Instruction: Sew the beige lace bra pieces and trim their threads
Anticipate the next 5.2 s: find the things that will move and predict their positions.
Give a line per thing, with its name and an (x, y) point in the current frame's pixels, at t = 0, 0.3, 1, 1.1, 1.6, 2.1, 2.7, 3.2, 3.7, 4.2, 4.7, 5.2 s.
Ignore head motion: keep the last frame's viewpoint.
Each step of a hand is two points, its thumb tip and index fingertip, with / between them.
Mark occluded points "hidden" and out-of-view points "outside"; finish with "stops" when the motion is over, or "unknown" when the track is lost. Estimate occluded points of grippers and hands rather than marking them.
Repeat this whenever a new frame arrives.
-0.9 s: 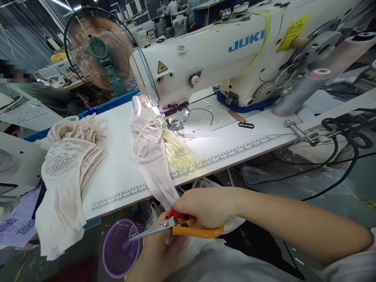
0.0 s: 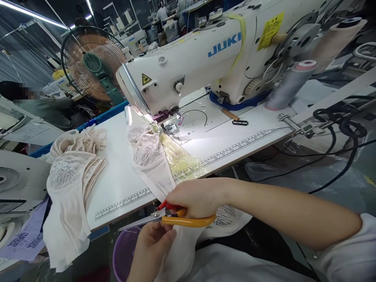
red and orange handled scissors: (166, 215) (165, 216) (203, 226) (205, 238) (203, 239) (206, 230) (211, 229) (208, 231) (205, 234) (203, 233) (219, 235) (235, 217)
beige lace bra piece: (185, 241) (185, 242) (181, 240) (182, 240) (182, 245) (187, 244) (200, 250) (198, 226) (196, 259) (176, 256) (184, 253) (208, 246)
left hand: (176, 229)/(171, 233) (177, 227)/(173, 229) (168, 226)/(172, 239) (169, 226)/(172, 240) (178, 227)/(175, 244) (180, 229)/(181, 243) (189, 237)/(193, 233) (163, 237)/(165, 240) (186, 240)/(186, 246) (150, 250)/(156, 258) (156, 239)/(159, 243) (195, 221)/(185, 199)
right hand: (184, 218)/(187, 211) (185, 218)/(187, 212) (206, 258)/(207, 240) (219, 266)/(224, 255) (207, 261)/(217, 253) (200, 252)/(217, 243) (205, 235)/(205, 229) unknown

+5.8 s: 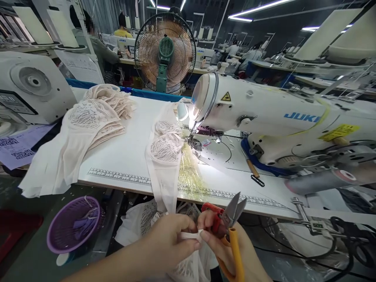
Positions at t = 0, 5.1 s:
red and orange handled scissors: (228, 227) (181, 219)
right hand: (199, 234)/(207, 230) (175, 226)/(181, 225)

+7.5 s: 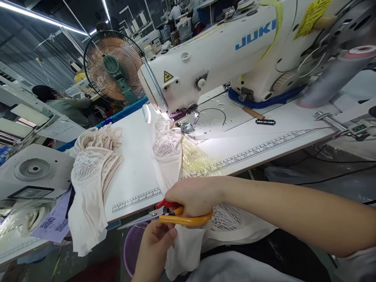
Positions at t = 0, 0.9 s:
red and orange handled scissors: (167, 214) (210, 215)
right hand: (183, 217)/(183, 212) (215, 255)/(214, 238)

